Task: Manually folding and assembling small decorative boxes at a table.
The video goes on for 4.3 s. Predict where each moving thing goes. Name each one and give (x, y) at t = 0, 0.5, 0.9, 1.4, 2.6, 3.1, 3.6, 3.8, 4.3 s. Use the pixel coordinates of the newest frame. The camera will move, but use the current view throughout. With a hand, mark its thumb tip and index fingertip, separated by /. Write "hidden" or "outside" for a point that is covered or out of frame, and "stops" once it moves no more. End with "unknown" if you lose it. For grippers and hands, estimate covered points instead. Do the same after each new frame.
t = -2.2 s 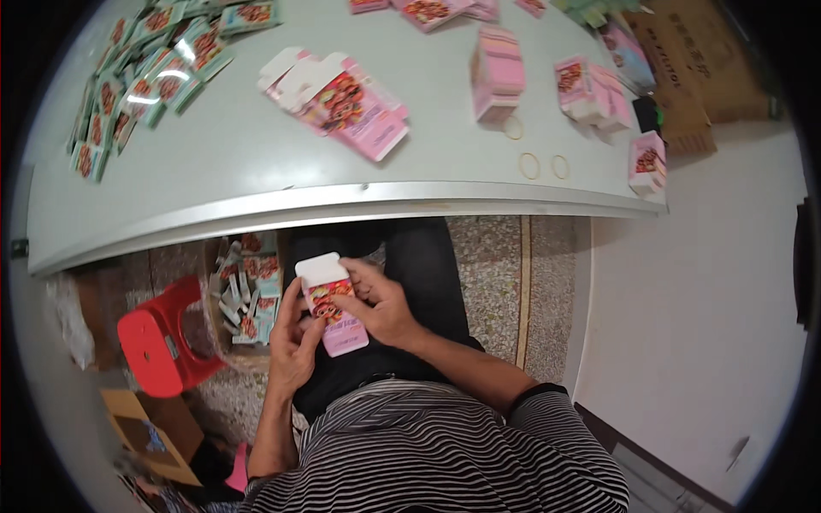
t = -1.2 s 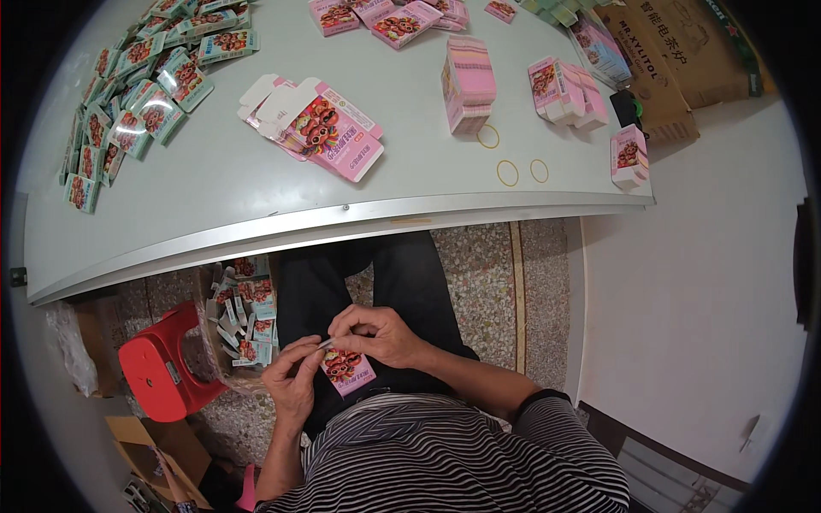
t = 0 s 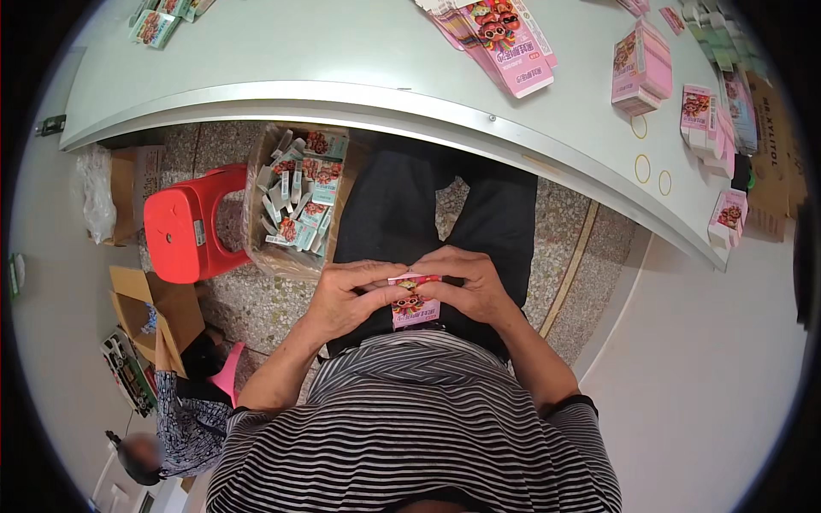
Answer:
pink printed carton: (414, 300) (415, 294) (418, 297) (432, 251) hidden hidden hidden hidden hidden
pink printed carton: (505, 36) (505, 36) (505, 36) (505, 36) (413, 209) (421, 218) (414, 247) (412, 260) (418, 273)
left hand: (400, 290)/(404, 271) (395, 282)/(398, 268) (404, 286)/(409, 270) (368, 242)/(356, 203) (424, 240)/(415, 160) (406, 235)/(384, 195) (402, 250)/(378, 192) (399, 260)/(386, 205) (405, 250)/(391, 212)
right hand: (425, 286)/(415, 270) (421, 284)/(413, 261) (424, 279)/(415, 264) (444, 240)/(438, 197) (400, 247)/(446, 157) (428, 208)/(425, 187) (423, 240)/(439, 193) (421, 246)/(428, 212) (432, 237)/(434, 218)

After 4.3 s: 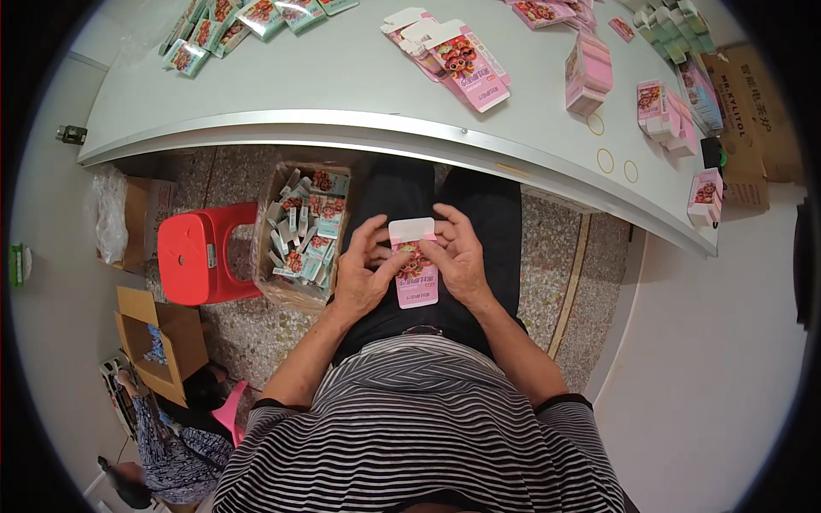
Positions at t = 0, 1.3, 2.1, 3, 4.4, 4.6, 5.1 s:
pink printed carton: (414, 267) (423, 285) (541, 11) stops
pink printed carton: (466, 65) (466, 65) (466, 65) (409, 202) (420, 260) (420, 264) (424, 272)
left hand: (403, 255)/(390, 221) (412, 276)/(418, 262) (389, 232)/(385, 212) (416, 225)/(412, 177) (402, 247)/(402, 228) (404, 248)/(406, 232) (409, 256)/(415, 249)
right hand: (426, 240)/(427, 223) (437, 276)/(429, 265) (445, 57)/(504, 22) (398, 232)/(422, 170) (434, 242)/(432, 229) (438, 242)/(432, 231) (438, 248)/(429, 246)

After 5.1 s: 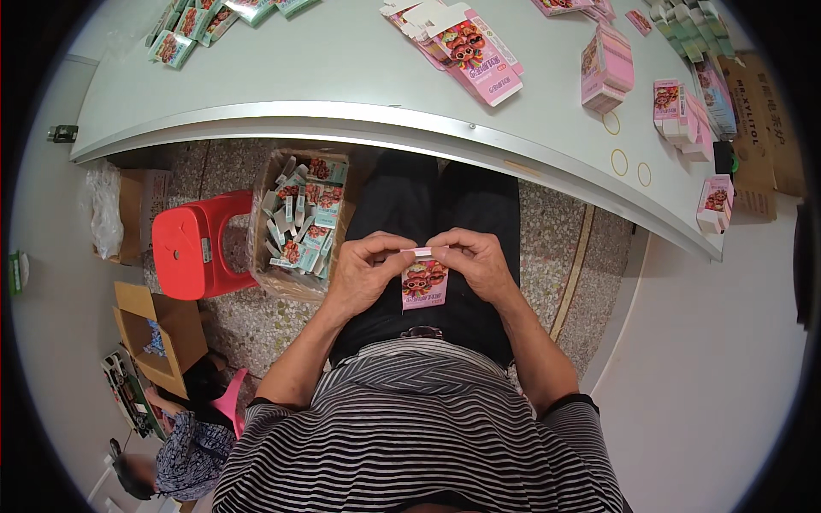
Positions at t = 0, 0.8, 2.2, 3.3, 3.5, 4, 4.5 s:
pink printed carton: (423, 278) (421, 282) (558, 1) stops
pink printed carton: (475, 54) (475, 54) (402, 206) (414, 261) (416, 262) (418, 267) (420, 271)
left hand: (408, 257)/(414, 249) (406, 274)/(410, 254) (419, 218)/(407, 179) (397, 254)/(394, 218) (399, 247)/(396, 222) (403, 245)/(405, 235) (406, 249)/(410, 240)
right hand: (438, 249)/(429, 246) (437, 268)/(430, 254) (405, 224)/(423, 181) (425, 247)/(425, 232) (428, 239)/(428, 224) (434, 238)/(426, 233) (431, 238)/(424, 236)

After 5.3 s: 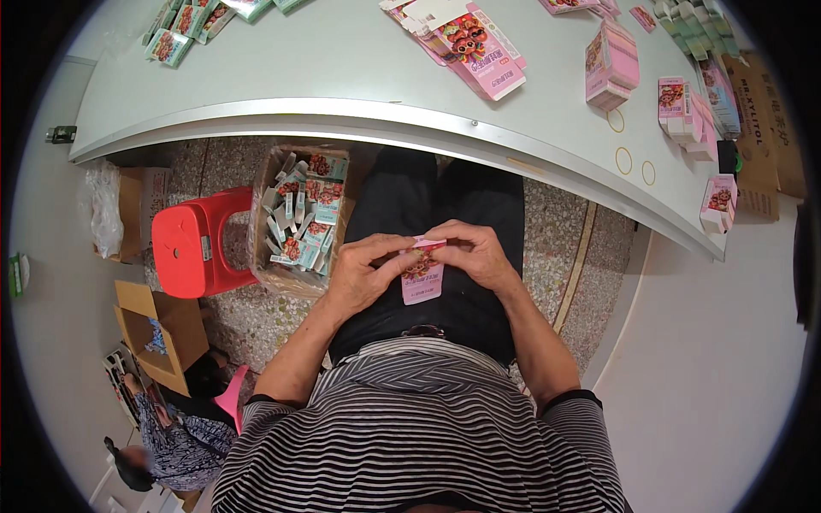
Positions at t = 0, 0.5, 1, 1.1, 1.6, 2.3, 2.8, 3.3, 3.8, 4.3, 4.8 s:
pink printed carton: (422, 271) (440, 175) outside outside outside outside outside outside hidden hidden hidden
pink printed carton: (477, 47) (477, 47) (478, 36) (482, 34) (400, 203) (409, 227) (419, 261) (425, 269) (427, 282) (428, 248) outside
left hand: (412, 261)/(416, 247) (379, 215)/(370, 182) (396, 222)/(394, 203) (394, 220)/(388, 196) (416, 221)/(405, 171) (397, 235)/(382, 193) (402, 244)/(398, 221) (406, 246)/(409, 240) (412, 268)/(417, 256) (392, 241)/(385, 208) (396, 225)/(392, 206)
right hand: (437, 247)/(427, 241) (470, 155)/(468, 128) (450, 55)/(508, 12) (455, 58)/(519, 10) (402, 222)/(419, 176) (421, 219)/(421, 188) (434, 233)/(432, 216) (436, 237)/(428, 233) (439, 266)/(433, 258) (441, 248)/(434, 206) (444, 57)/(503, 18)

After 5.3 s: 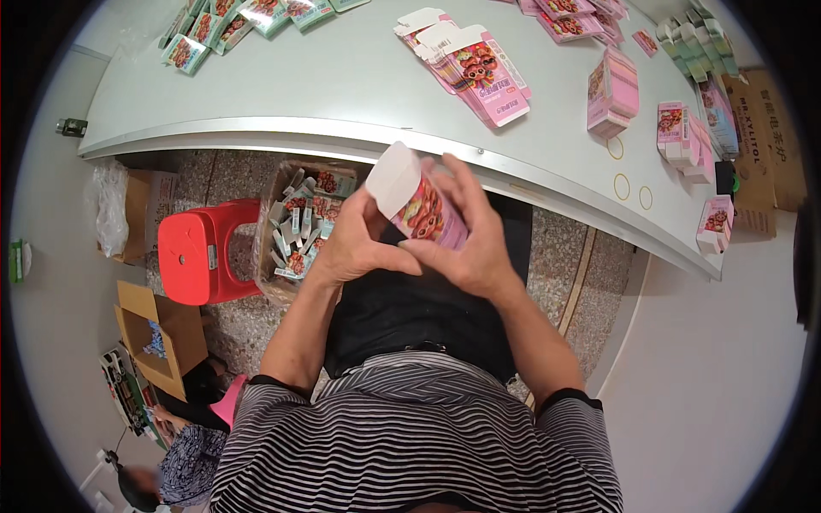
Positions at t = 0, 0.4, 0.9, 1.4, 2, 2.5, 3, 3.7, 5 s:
pink printed carton: (418, 205) (417, 225) (413, 246) (415, 280) (416, 288) (414, 293) (531, 40) hidden hidden
pink printed carton: (485, 74) (485, 74) (485, 74) (485, 74) (485, 74) (485, 74) (485, 74) (471, 111) (393, 246)
left hand: (418, 255)/(406, 163) (422, 227)/(389, 180) (410, 257)/(397, 213) (402, 259)/(403, 249) (405, 264)/(409, 256) (409, 282)/(412, 265) (371, 221)/(363, 194) (394, 235)/(372, 178) (386, 253)/(382, 234)
right hand: (410, 245)/(449, 155) (424, 221)/(423, 202) (427, 241)/(432, 205) (429, 260)/(426, 240) (430, 257)/(421, 252) (431, 278)/(424, 265) (546, 72)/(533, 49) (444, 153)/(504, 74) (405, 237)/(402, 241)

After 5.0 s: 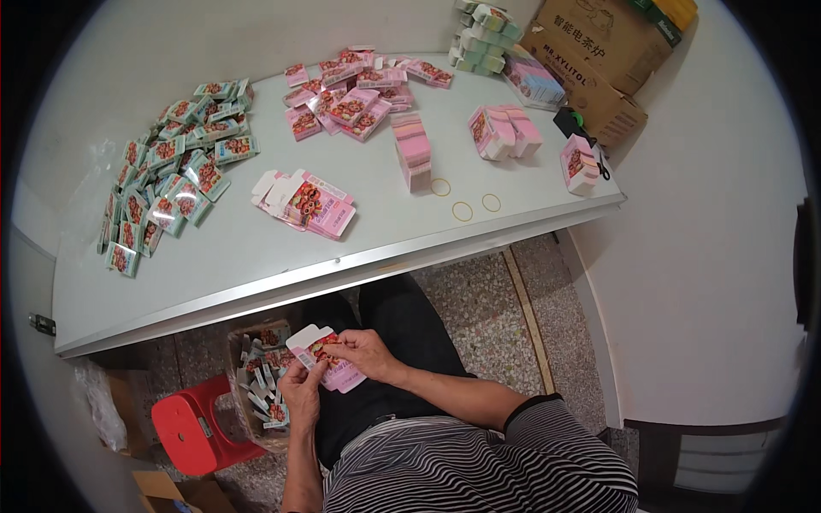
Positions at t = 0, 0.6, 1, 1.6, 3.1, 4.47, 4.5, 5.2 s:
pink printed carton: (328, 358) (335, 365) (342, 392) (345, 398) (331, 359) hidden hidden hidden
pink printed carton: (316, 205) (316, 205) (316, 205) (316, 205) (316, 205) (302, 327) (304, 327) (317, 369)
left hand: (324, 365)/(316, 352) (324, 368)/(307, 345) (322, 378)/(318, 371) (320, 383)/(316, 374) (302, 360)/(293, 343) (312, 331)/(299, 304) (311, 329)/(298, 307) (315, 382)/(287, 354)
right hand: (330, 346)/(332, 351) (335, 357)/(326, 332) (336, 371)/(333, 367) (338, 372)/(331, 369) (334, 356)/(316, 330) (299, 337)/(296, 298) (298, 331)/(296, 303) (312, 358)/(306, 343)

